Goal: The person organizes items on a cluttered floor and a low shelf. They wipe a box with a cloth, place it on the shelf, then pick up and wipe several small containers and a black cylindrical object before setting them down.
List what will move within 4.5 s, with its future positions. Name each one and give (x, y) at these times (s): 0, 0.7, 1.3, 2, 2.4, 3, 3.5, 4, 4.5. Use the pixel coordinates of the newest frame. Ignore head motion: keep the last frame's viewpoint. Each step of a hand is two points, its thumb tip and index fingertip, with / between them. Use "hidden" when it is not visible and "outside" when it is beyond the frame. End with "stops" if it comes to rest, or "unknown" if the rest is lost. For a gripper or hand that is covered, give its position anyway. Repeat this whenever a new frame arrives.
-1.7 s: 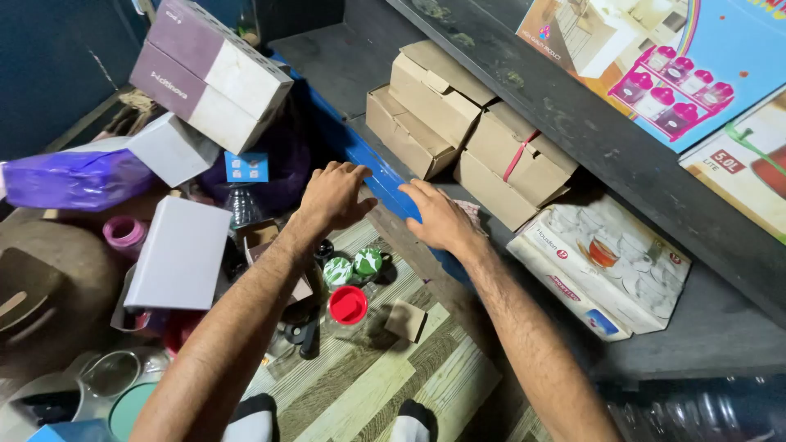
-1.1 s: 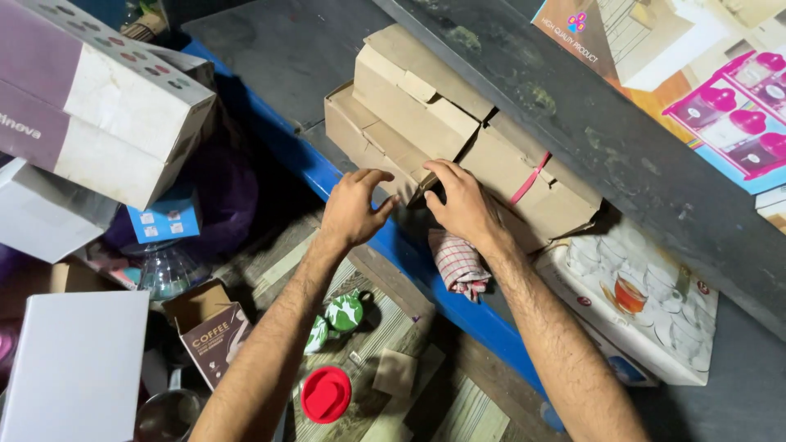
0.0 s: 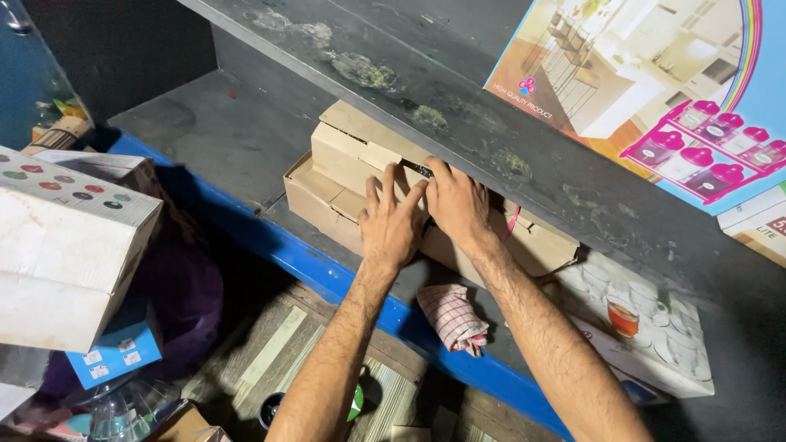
brown cardboard box with tab lid: (372, 153) (368, 150) (366, 152) (373, 152) (372, 152) (372, 151) (371, 151) (390, 160) (390, 160)
left hand: (422, 219)/(424, 183) (401, 214)/(404, 175) (375, 181)/(381, 152) (375, 169)/(381, 151) (375, 169)/(381, 149) (383, 207)/(390, 155) (384, 215)/(391, 164) (377, 226)/(384, 185) (325, 259)/(327, 234)
right hand: (432, 180)/(428, 161) (428, 182)/(418, 167) (416, 190)/(411, 170) (412, 192)/(408, 170) (411, 189)/(407, 169) (419, 189)/(417, 164) (420, 195)/(417, 168) (415, 211)/(409, 186) (362, 246)/(355, 220)

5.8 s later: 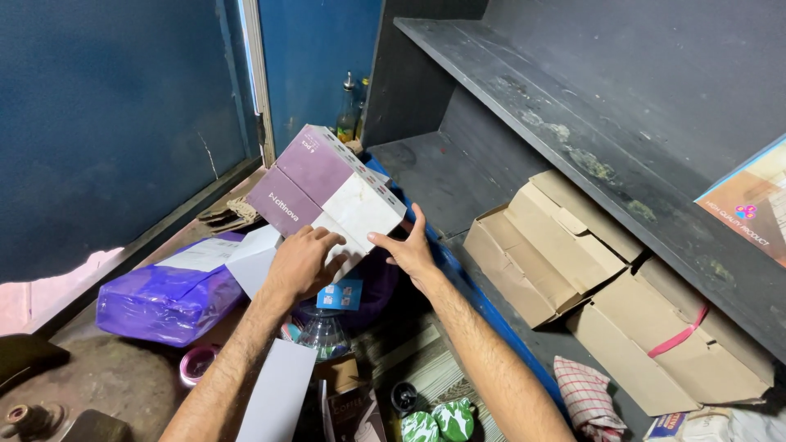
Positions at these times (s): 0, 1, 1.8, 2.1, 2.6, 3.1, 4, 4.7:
purple and white Citinova box: (325, 200) (362, 192) (427, 218) (441, 237) (452, 279) (486, 306) (494, 330) (461, 273)
red and white checkered cloth: (587, 399) (587, 399) (587, 399) (587, 399) (593, 404) (594, 373) (568, 312) (548, 289)
left hand: (342, 258)/(339, 243) (354, 253)/(356, 238) (409, 260)/(400, 244) (429, 274)/(417, 262) (446, 311)/(431, 301) (483, 331)/(463, 322) (503, 342)/(453, 310) (460, 287)/(432, 282)
right hand: (372, 237)/(417, 206) (407, 221)/(439, 205) (492, 259)/(482, 253) (523, 286)/(511, 279) (566, 386)/(583, 361) (591, 361)/(593, 343) (541, 323)/(550, 287) (523, 300)/(542, 266)

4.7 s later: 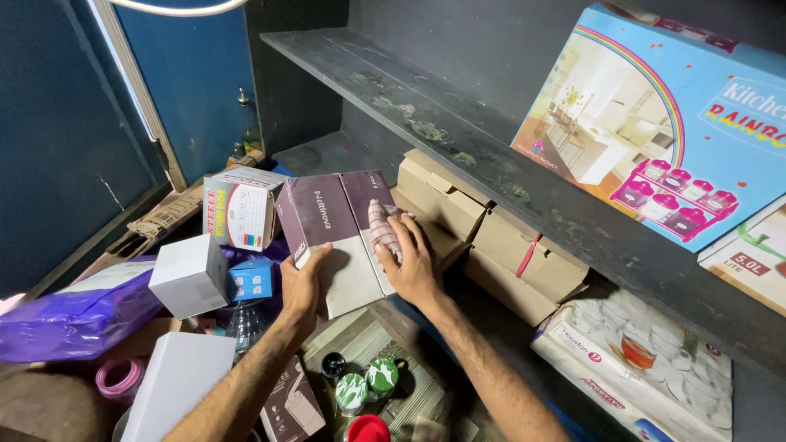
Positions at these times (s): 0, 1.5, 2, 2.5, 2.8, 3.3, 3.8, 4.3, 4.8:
purple and white Citinova box: (339, 241) (341, 231) (372, 256) (351, 267) (347, 276) (339, 275) (336, 280) (316, 271) (318, 273)
red and white checkered cloth: (383, 231) (413, 216) (422, 220) (401, 226) (401, 234) (399, 249) (369, 239) (354, 237) (360, 231)
left hand: (328, 249)/(318, 253) (313, 246)/(330, 261) (332, 266)/(343, 272) (310, 253)/(320, 269) (311, 248)/(309, 247) (328, 265)/(300, 222) (357, 292)/(327, 228) (346, 285)/(325, 222) (351, 281)/(337, 217)
right hand: (380, 248)/(393, 219) (426, 211)/(421, 206) (424, 215)/(421, 202) (399, 234)/(407, 209) (401, 234)/(406, 213) (399, 231)/(396, 225) (373, 235)/(373, 221) (353, 262)/(353, 233) (357, 256)/(357, 227)

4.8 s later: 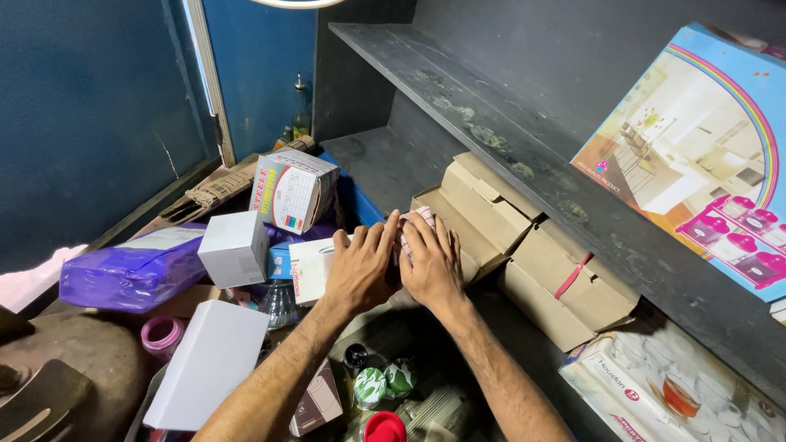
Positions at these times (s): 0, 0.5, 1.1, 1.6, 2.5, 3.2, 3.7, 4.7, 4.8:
purple and white Citinova box: (362, 264) (363, 268) (389, 241) (379, 255) (364, 256) (349, 252) (366, 259) (365, 265) (366, 265)
red and white checkered cloth: (418, 227) (413, 260) (454, 245) (443, 265) (415, 225) (393, 234) (415, 265) stops
left hand: (392, 276)/(390, 211) (392, 291)/(405, 220) (376, 253)/(311, 178) (388, 276)/(356, 200) (407, 282)/(390, 211) (387, 254)/(358, 203) (397, 281)/(374, 214) (398, 278)/(375, 218) (401, 284)/(381, 221)
right hand: (401, 253)/(406, 224) (398, 295)/(411, 236) (435, 277)/(451, 213) (427, 275)/(434, 232) (408, 234)/(404, 209) (383, 251)/(381, 226) (409, 232)/(403, 216) (401, 244)/(399, 223) (408, 238)/(403, 219)

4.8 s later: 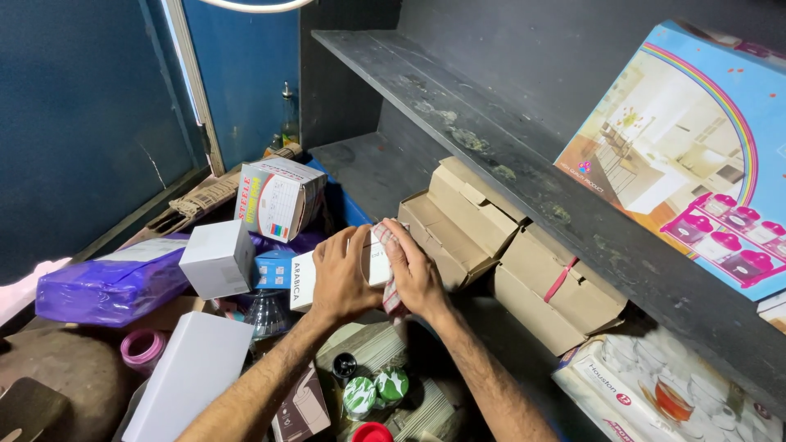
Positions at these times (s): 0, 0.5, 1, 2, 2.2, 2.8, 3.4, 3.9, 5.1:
purple and white Citinova box: (350, 270) (351, 259) (354, 276) (376, 288) (378, 287) (369, 269) (363, 260) (366, 252) (766, 296)
red and white checkered cloth: (392, 270) (408, 262) (442, 311) (461, 336) (468, 340) stops
left hand: (387, 289)/(364, 225) (375, 271)/(331, 214) (360, 267)/(309, 223) (373, 265)/(322, 237) (373, 261)/(321, 236) (340, 250)/(309, 229) (326, 259)/(310, 231) (323, 252)/(294, 234) (642, 292)/(598, 229)
right hand: (391, 241)/(387, 222) (398, 241)/(398, 227) (428, 275)/(429, 265) (442, 313)/(448, 293) (440, 296)/(453, 269) (422, 275)/(426, 262) (421, 291)/(440, 268) (429, 275)/(449, 250) outside

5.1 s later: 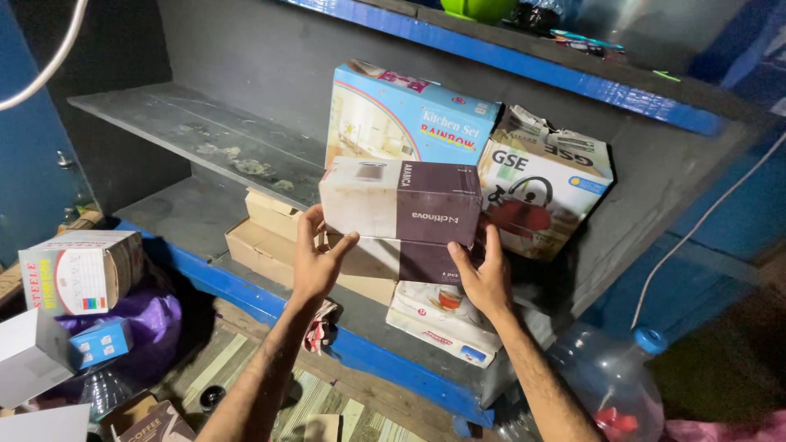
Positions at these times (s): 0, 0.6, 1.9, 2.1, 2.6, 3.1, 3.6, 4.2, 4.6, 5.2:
purple and white Citinova box: (400, 215) (468, 230) (517, 238) (520, 234) (518, 233) (526, 238) stops
left hand: (356, 234)/(328, 206) (433, 248)/(410, 204) (466, 284)/(457, 227) (466, 286)/(457, 226) (463, 301)/(463, 257) (423, 318)/(428, 294) (345, 336)/(349, 320) (264, 388)/(269, 366) outside/(248, 403) outside/(243, 416)
right hand: (452, 245)/(471, 220) (520, 261)/(549, 241) (503, 279)/(517, 248) (503, 277)/(517, 246) (503, 277)/(515, 245) (478, 283)/(478, 256) (402, 307)/(394, 285) (331, 372)/(317, 348) (300, 418)/(272, 394) outside/(258, 408)

